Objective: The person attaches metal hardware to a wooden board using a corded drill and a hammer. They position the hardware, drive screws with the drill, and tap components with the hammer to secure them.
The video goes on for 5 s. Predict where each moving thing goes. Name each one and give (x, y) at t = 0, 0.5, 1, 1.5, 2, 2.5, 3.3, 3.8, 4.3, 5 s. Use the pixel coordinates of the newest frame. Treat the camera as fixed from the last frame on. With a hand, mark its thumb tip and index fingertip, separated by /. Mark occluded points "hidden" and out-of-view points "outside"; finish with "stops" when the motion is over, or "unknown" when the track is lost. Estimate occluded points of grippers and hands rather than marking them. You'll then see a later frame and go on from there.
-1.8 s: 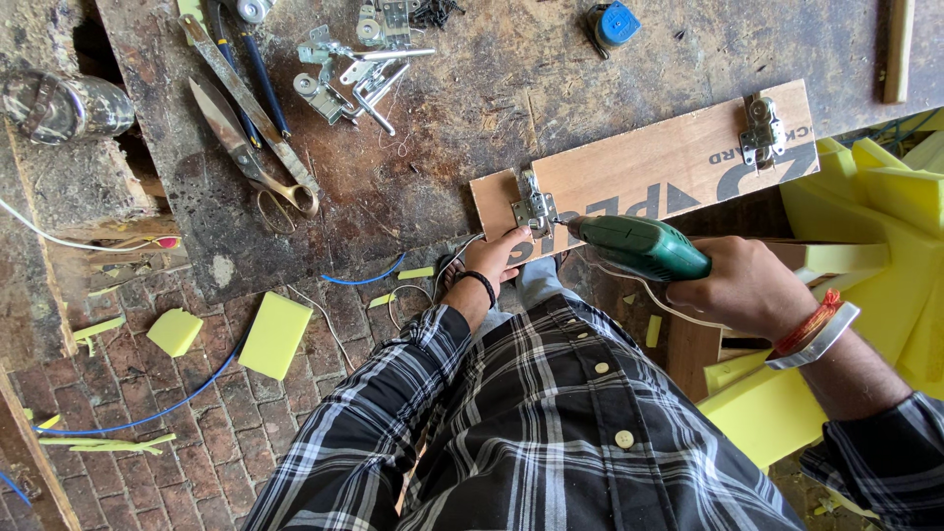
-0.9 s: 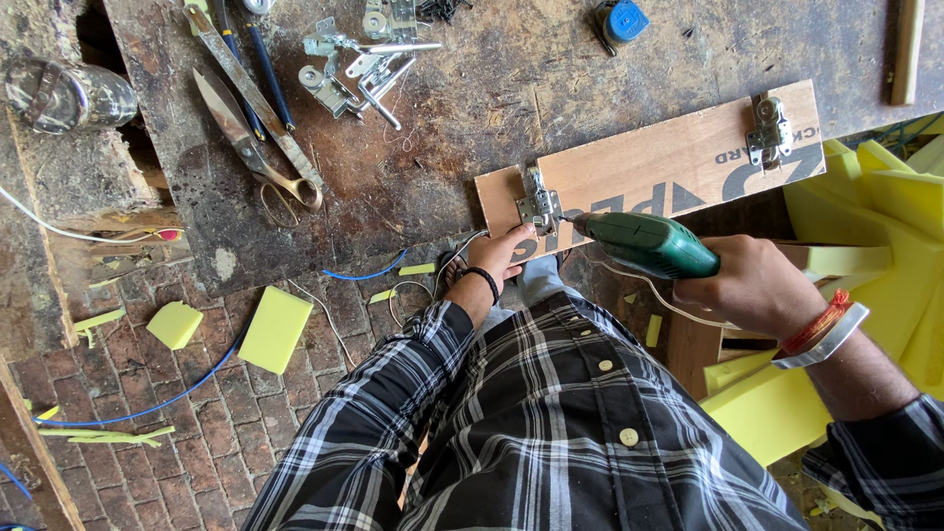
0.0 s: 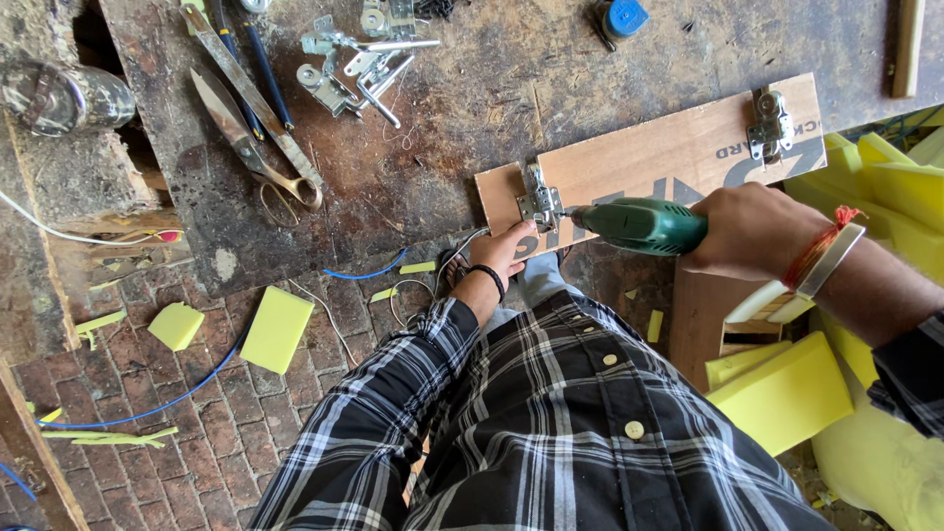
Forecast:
green corded drill: (649, 227) (641, 227) (638, 225) (634, 214) (731, 144) (743, 184) (713, 207) (664, 261) (642, 292) (611, 303)
black screw: hidden hidden hidden hidden hidden (519, 14) (553, 121) (520, 211) (536, 230) (536, 234)
left hand: (531, 223)/(522, 232) (535, 222)/(524, 233) (536, 224)/(527, 232) (527, 223)/(521, 229) (506, 184)/(499, 184) (512, 14)/(513, 13) (535, 126)/(542, 118) (503, 202)/(513, 201) (524, 228)/(537, 228) (539, 249)/(548, 247)
right hand: (689, 261)/(701, 253) (693, 249)/(700, 240) (680, 253)/(684, 240) (673, 246)/(687, 239) (742, 202)/(732, 191) (754, 240)/(743, 232) (729, 275)/(707, 252) (690, 328)/(662, 286) (660, 353)/(658, 339) (625, 356)/(636, 344)

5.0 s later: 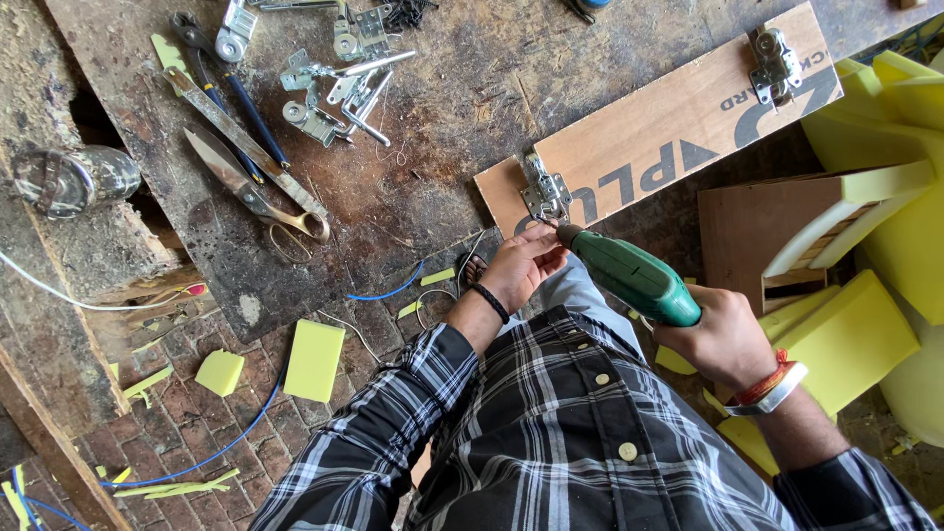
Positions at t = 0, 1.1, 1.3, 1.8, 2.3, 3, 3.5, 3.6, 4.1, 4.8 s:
green corded drill: (634, 277) (634, 265) (635, 263) (637, 265) (635, 263) (619, 216) (618, 214) (617, 215) (611, 209) (647, 193)
left hand: (551, 235)/(559, 231) (553, 232)/(560, 225) (553, 233)/(563, 225) (554, 235)/(565, 226) (554, 232)/(566, 224) (514, 219)/(524, 223) (520, 224)/(529, 225) (521, 225)/(529, 225) (525, 220)/(535, 222) (493, 226)/(495, 232)
right hand: (659, 330)/(669, 316) (658, 312)/(677, 303) (656, 310)/(676, 302) (658, 312)/(675, 302) (657, 311)/(672, 298) (642, 253)/(671, 234) (666, 245)/(673, 234) (666, 245)/(669, 231) (660, 235)/(667, 215) (692, 244)/(690, 234)

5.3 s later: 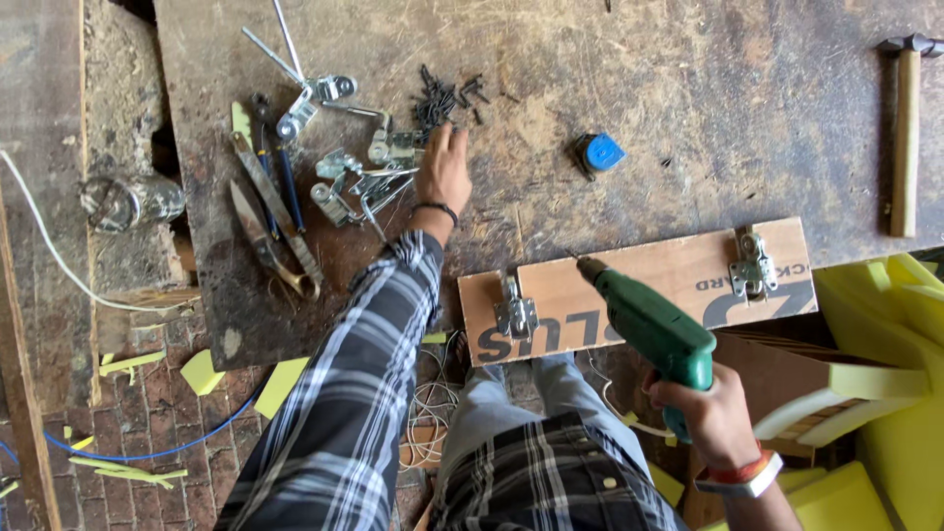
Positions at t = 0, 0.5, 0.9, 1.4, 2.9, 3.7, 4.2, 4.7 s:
green corded drill: (653, 327) (654, 319) (637, 334) (624, 367) (588, 406) (579, 306) (608, 301) (628, 318)
small bunch of black screws: (443, 124) (474, 170) (477, 191) stops
black screw: hidden hidden (478, 217) (520, 272) (542, 320) hidden hidden hidden
left hand: (453, 151)/(459, 123) (468, 174)/(470, 175) (482, 220)/(479, 212) (511, 266)/(514, 259) (538, 316)/(550, 317) (576, 289)/(594, 280) (533, 279)/(528, 263) (533, 302)/(526, 297)
right hand: (659, 391)/(655, 384) (665, 379)/(661, 377) (649, 400)/(639, 390) (632, 436)/(619, 407) (598, 460)/(613, 435) (609, 334)/(632, 334) (631, 353)/(647, 339) (644, 357)/(679, 359)

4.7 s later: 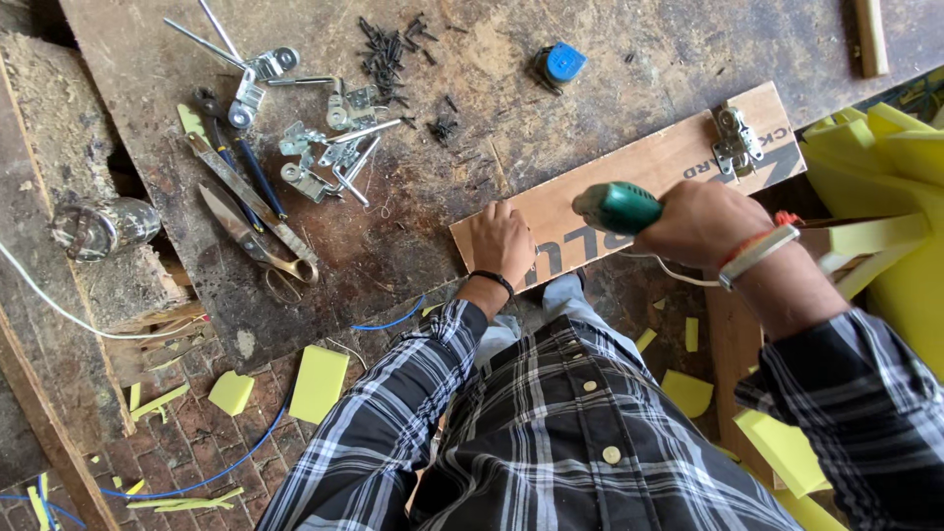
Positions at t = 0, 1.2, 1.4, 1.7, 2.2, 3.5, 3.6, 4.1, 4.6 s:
green corded drill: (619, 208) (588, 214) (571, 209) (567, 200) (580, 200) (605, 245) (595, 249) (601, 225) (634, 194)
plywood board with metal hinges: (633, 189) (633, 189) (633, 189) (633, 189) (633, 189) (662, 183) (663, 178) (660, 173) (577, 247)
left hand: (525, 227)/(517, 224) (531, 226)/(526, 226) (535, 225)/(539, 193) (553, 206)/(570, 167) (488, 235)/(489, 252) (531, 291)/(536, 294) (532, 291)/(537, 293) (527, 284)/(533, 284) (485, 275)/(479, 284)
right hand: (643, 240)/(677, 236) (626, 246)/(650, 246) (611, 235)/(633, 232) (603, 222)/(626, 225) (625, 224)/(644, 223) (650, 264)/(658, 251) (649, 262)/(659, 249) (647, 250)/(659, 243) (660, 236)/(667, 234)

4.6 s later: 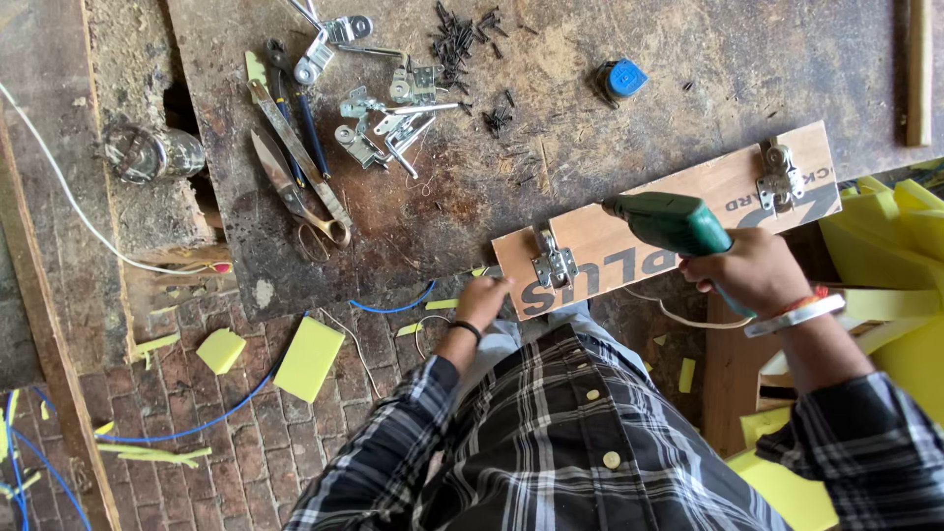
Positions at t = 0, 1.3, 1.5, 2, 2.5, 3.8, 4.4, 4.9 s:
green corded drill: (673, 226) (703, 351) (676, 378) (652, 357) (666, 356) (849, 388) (772, 210) (772, 150)
plywood board with metal hinges: (668, 220) (668, 220) (668, 220) (668, 220) (621, 266) (705, 166) (700, 76) (692, 76)
left hand: (505, 280)/(497, 288) (520, 231)/(512, 182) (570, 321)/(574, 319) (528, 345)/(514, 319) (536, 333)/(530, 327) (523, 188)/(527, 192) (467, 163)/(476, 166) (570, 187)/(545, 181)
right hand: (692, 270)/(698, 270) (699, 392)/(693, 377) (670, 413)/(665, 403) (646, 387)/(642, 378) (657, 385)/(651, 370) (798, 444)/(799, 395) (767, 284)/(743, 246) (781, 222)/(752, 180)

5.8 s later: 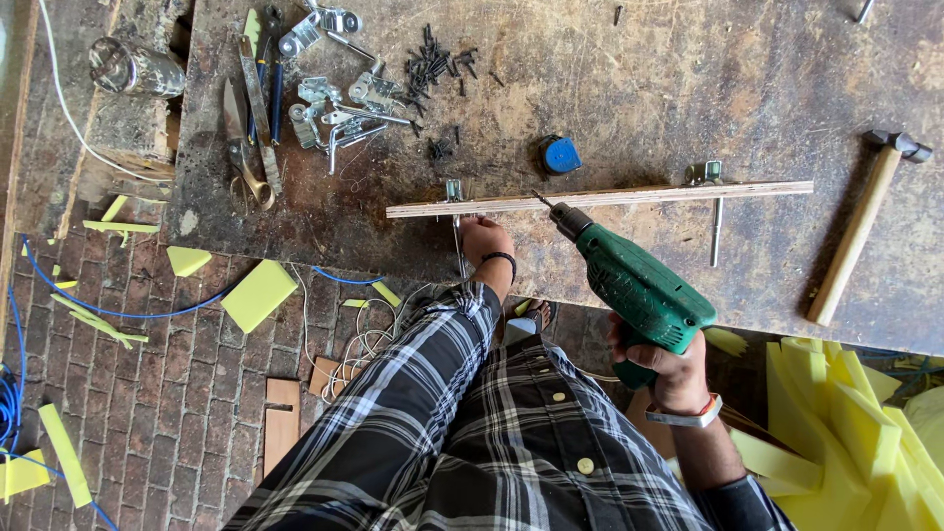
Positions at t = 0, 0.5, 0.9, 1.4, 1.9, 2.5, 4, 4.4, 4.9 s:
green corded drill: (643, 289) (641, 284) (580, 295) (518, 359) (525, 413) (618, 483) (563, 459) (521, 392) (498, 353)
plywood board with metal hinges: (602, 198) (602, 198) (602, 198) (602, 198) (602, 198) (623, 219) (534, 290) (592, 302) (596, 303)
black screw: hidden hidden (458, 204) (419, 242) (466, 288) (539, 304) (491, 310) (450, 307) (434, 301)
left hand: (484, 219)/(477, 224) (516, 253)/(518, 242) (440, 195)/(453, 197) (405, 228)/(417, 236) (457, 271)/(468, 286) (439, 220)/(463, 237) (395, 302)/(402, 309) (454, 312)/(455, 313) (459, 314)/(461, 315)
right hand: (631, 356)/(625, 311) (634, 354)/(621, 307) (574, 363)/(571, 307) (502, 422)/(507, 376) (506, 477)/(512, 443) outside/(590, 484) (532, 527)/(543, 475) (520, 457)/(528, 447) (502, 406)/(523, 403)

